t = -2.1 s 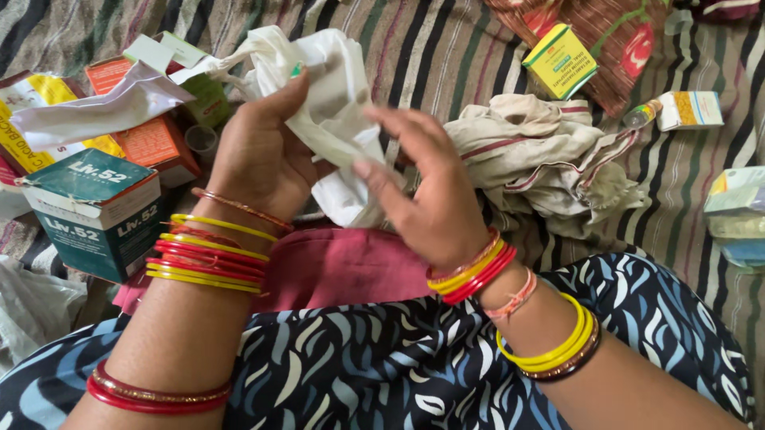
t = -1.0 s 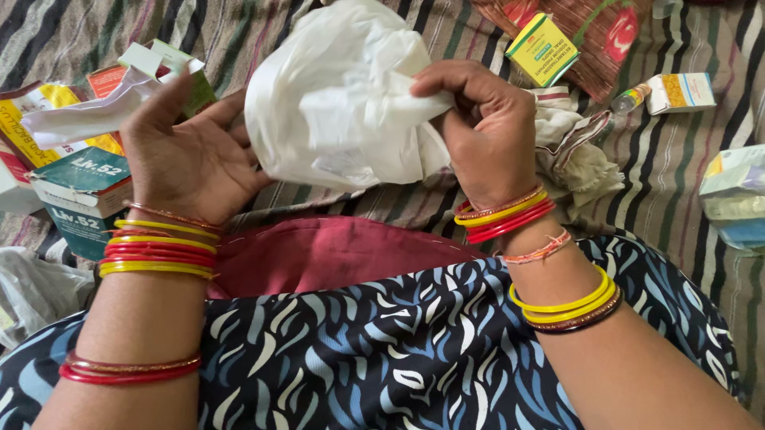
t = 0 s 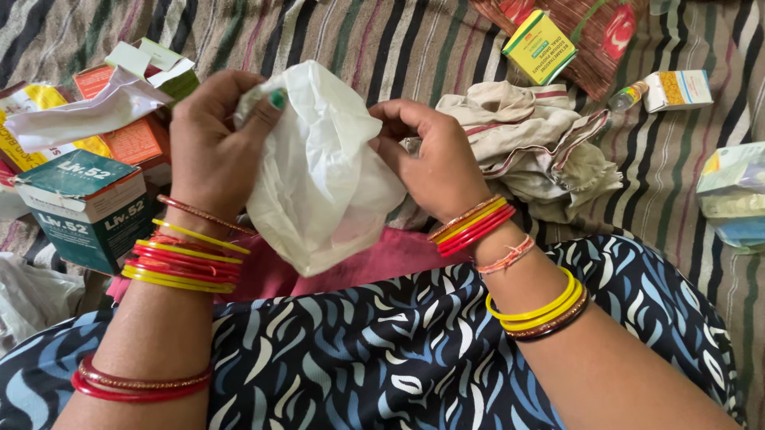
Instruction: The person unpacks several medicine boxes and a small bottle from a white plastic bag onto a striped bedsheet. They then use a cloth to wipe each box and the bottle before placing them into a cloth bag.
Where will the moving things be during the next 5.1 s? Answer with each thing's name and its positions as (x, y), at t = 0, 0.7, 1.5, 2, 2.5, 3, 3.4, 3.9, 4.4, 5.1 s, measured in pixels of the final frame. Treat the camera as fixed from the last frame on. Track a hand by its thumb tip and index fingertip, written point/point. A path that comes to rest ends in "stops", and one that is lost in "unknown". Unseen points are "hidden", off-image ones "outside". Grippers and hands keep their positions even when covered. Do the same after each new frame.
white plastic bag: (320, 167) (321, 135) (372, 92) (305, 143) (347, 147) (335, 139) (336, 133) (341, 136) (296, 171) (303, 165)
beige cloth with maroon stripe: (538, 146) (538, 146) (538, 146) (538, 146) (538, 146) (538, 146) (538, 145) (526, 126) (391, 151) (387, 145)
left hand: (279, 98)/(273, 94) (283, 110)/(259, 54) (254, 108)/(215, 27) (247, 111)/(236, 83) (295, 133)/(252, 44) (264, 135)/(287, 85) (258, 138)/(270, 97) (262, 141)/(276, 93) (261, 136)/(284, 95) (261, 179)/(274, 113)
right hand: (371, 142)/(369, 114) (367, 139)/(376, 77) (445, 96)/(437, 89) (430, 86)/(426, 61) (409, 135)/(408, 111) (387, 113)/(392, 73) (424, 170)/(443, 108) (474, 133)/(455, 79) (329, 218)/(302, 169) (348, 178)/(325, 161)

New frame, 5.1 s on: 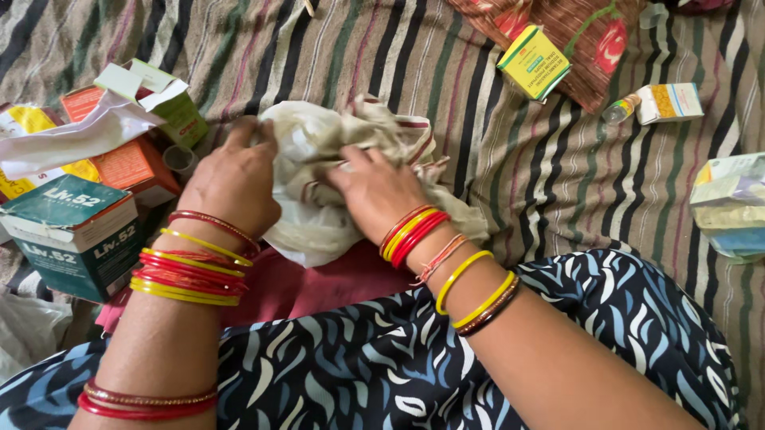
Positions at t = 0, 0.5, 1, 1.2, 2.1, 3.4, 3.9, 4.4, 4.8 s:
white plastic bag: (299, 179) (306, 153) (315, 170) (325, 158) (319, 156) (304, 178) (319, 180) (248, 133) (246, 152)
beige cloth with maroon stripe: (382, 161) (377, 170) (394, 168) (402, 175) (402, 150) (389, 159) (389, 150) (213, 49) (213, 69)
folded white paper: (78, 139) (78, 139) (78, 139) (78, 139) (78, 139) (78, 139) (78, 139) (14, 158) (19, 193)
left hand: (257, 194)/(269, 129) (272, 199)/(278, 124) (275, 168)/(302, 133) (306, 209)/(321, 180) (290, 171)/(301, 144) (233, 134)/(216, 86) (234, 155)/(206, 88) (178, 137)/(87, 14) (161, 168)/(38, 75)
right hand: (344, 190)/(320, 174) (332, 207)/(292, 189) (372, 196)/(371, 120) (383, 218)/(367, 167) (381, 171)/(396, 100) (331, 198)/(331, 140) (396, 167)/(368, 127) (315, 83)/(240, 27) (312, 106)/(246, 57)

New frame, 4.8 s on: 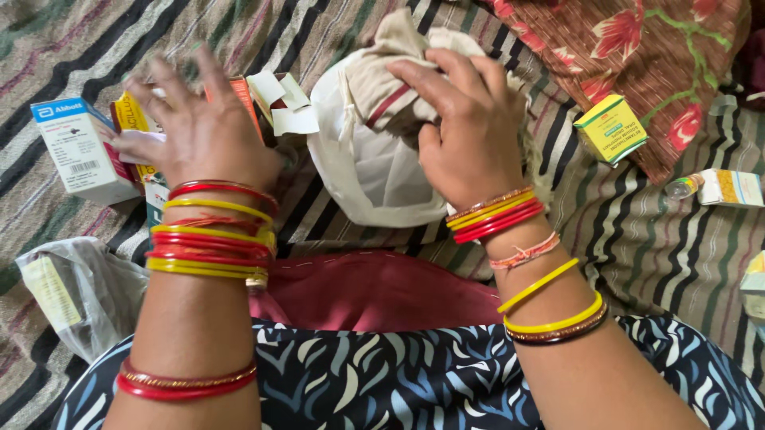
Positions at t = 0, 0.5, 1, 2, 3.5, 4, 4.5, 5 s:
white plastic bag: (365, 155) (357, 166) (411, 119) stops
beige cloth with maroon stripe: (418, 84) (398, 87) (374, 70) (356, 90) (355, 191) (331, 147) (348, 163) (330, 165)
teal Liv.52 box: (155, 201) (193, 178) (229, 157) (256, 154) (267, 110) (276, 100) (292, 123) (274, 109)
folded white paper: (137, 148) (146, 134) hidden hidden hidden (167, 220) stops
left hand: (267, 151)/(189, 45) (277, 170)/(192, 92) (255, 177)/(187, 98) (287, 152)/(242, 68) (211, 61)/(225, 68) (251, 61)/(294, 69) (257, 55)/(276, 55) (261, 62)/(237, 37)
right hand: (435, 125)/(395, 68) (422, 128)/(380, 68) (395, 111)/(362, 37) (343, 171)/(288, 106) (377, 198)/(329, 149) (327, 115)/(348, 39) (353, 133)/(366, 71) (328, 162)/(335, 82)

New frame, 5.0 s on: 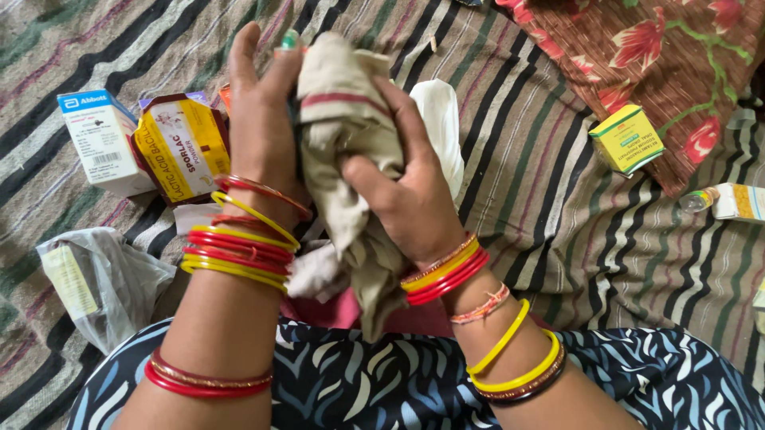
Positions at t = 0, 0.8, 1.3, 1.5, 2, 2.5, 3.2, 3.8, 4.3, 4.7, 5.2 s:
beige cloth with maroon stripe: (353, 167) (361, 167) (348, 165) (339, 176) (337, 178) (365, 179) (354, 158) (339, 182) (364, 197) (353, 152) (332, 188)
teal Liv.52 box: (296, 107) (294, 82) (291, 72) (285, 84) (285, 84) (299, 103) (309, 100) (296, 89) (328, 91) (314, 90) (294, 79)
left hand: (286, 60)/(262, 33) (304, 47)/(340, 65) (273, 39)/(318, 52) (246, 32)/(292, 55) (232, 36)/(271, 46) (296, 54)/(283, 38) (290, 44)/(329, 41) (265, 61)/(280, 47) (297, 55)/(311, 52) (301, 50)/(348, 63) (246, 31)/(286, 45)
right hand: (352, 164)/(362, 83) (342, 132)/(374, 62) (347, 109)/(349, 74) (334, 143)/(345, 88) (331, 186)/(361, 103) (388, 187)/(392, 109) (383, 86)/(372, 56) (339, 182)/(361, 101) (380, 194)/(371, 135) (348, 124)/(389, 37) (322, 176)/(346, 96)

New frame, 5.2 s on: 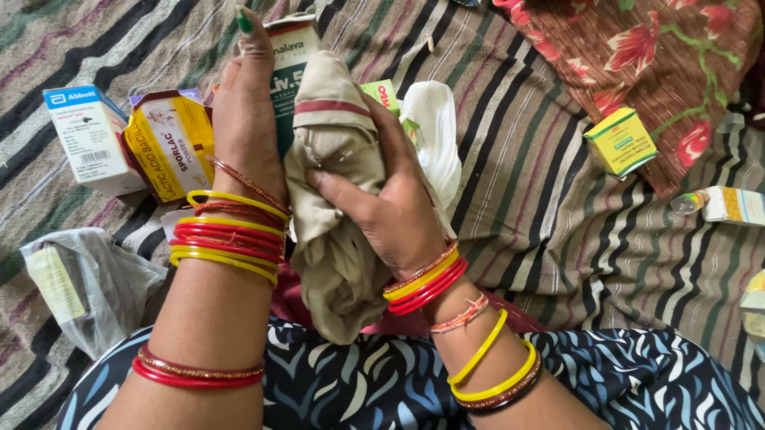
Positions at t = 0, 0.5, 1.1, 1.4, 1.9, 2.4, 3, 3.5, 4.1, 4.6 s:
white plastic bag: (433, 134) (433, 134) (433, 134) (433, 134) (433, 134) (433, 134) (448, 184) (441, 161) (415, 159) (428, 168)
beige cloth with maroon stripe: (335, 191) (366, 205) (486, 251) (523, 256) (590, 275) stops
teal Liv.52 box: (290, 78) (320, 104) (344, 116) (356, 127) (410, 147) (490, 148) (488, 151) (432, 151) (392, 146) (384, 125)
left hand: (243, 29)/(282, 44) (300, 32)/(328, 58) (317, 48)/(341, 65) (353, 61)/(362, 79) (424, 103)/(417, 80) (410, 151)/(424, 110) (364, 164)/(370, 152) (348, 136)/(359, 76) (339, 135)/(320, 65) (348, 138)/(351, 44)
right hand: (319, 177)/(344, 96) (365, 195)/(374, 129) (485, 213)/(456, 155) (493, 253)/(488, 180) (385, 204)/(452, 93) (466, 175)/(536, 109) (472, 179)/(539, 115) (405, 194)/(472, 142) (369, 182)/(402, 113) (377, 171)/(407, 102)

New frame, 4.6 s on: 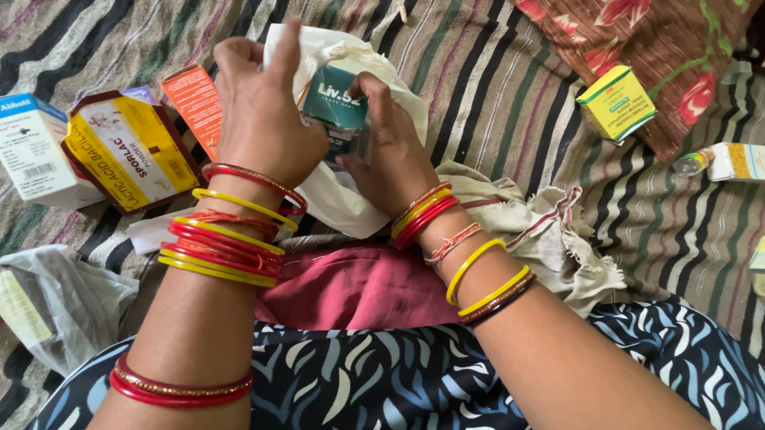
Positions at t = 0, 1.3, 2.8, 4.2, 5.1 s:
white plastic bag: (347, 143) (352, 173) (371, 184) (316, 197) (316, 197)
beige cloth with maroon stripe: (532, 233) (532, 233) (541, 159) (313, 92) (280, 55)
teal Liv.52 box: (335, 107) (340, 121) (339, 154) (306, 157) (306, 157)
orange medicine box: (195, 107) (195, 107) (195, 107) (222, 134) (196, 81)
left hand: (302, 126)/(290, 26) (355, 132)/(303, 16) (360, 130)/(333, 90) (220, 120)/(192, 72) (180, 73)/(113, 19)
right hand: (336, 157)/(352, 81) (407, 195)/(389, 155) (469, 149)/(449, 110) (326, 102)/(279, 38) (340, 84)/outside

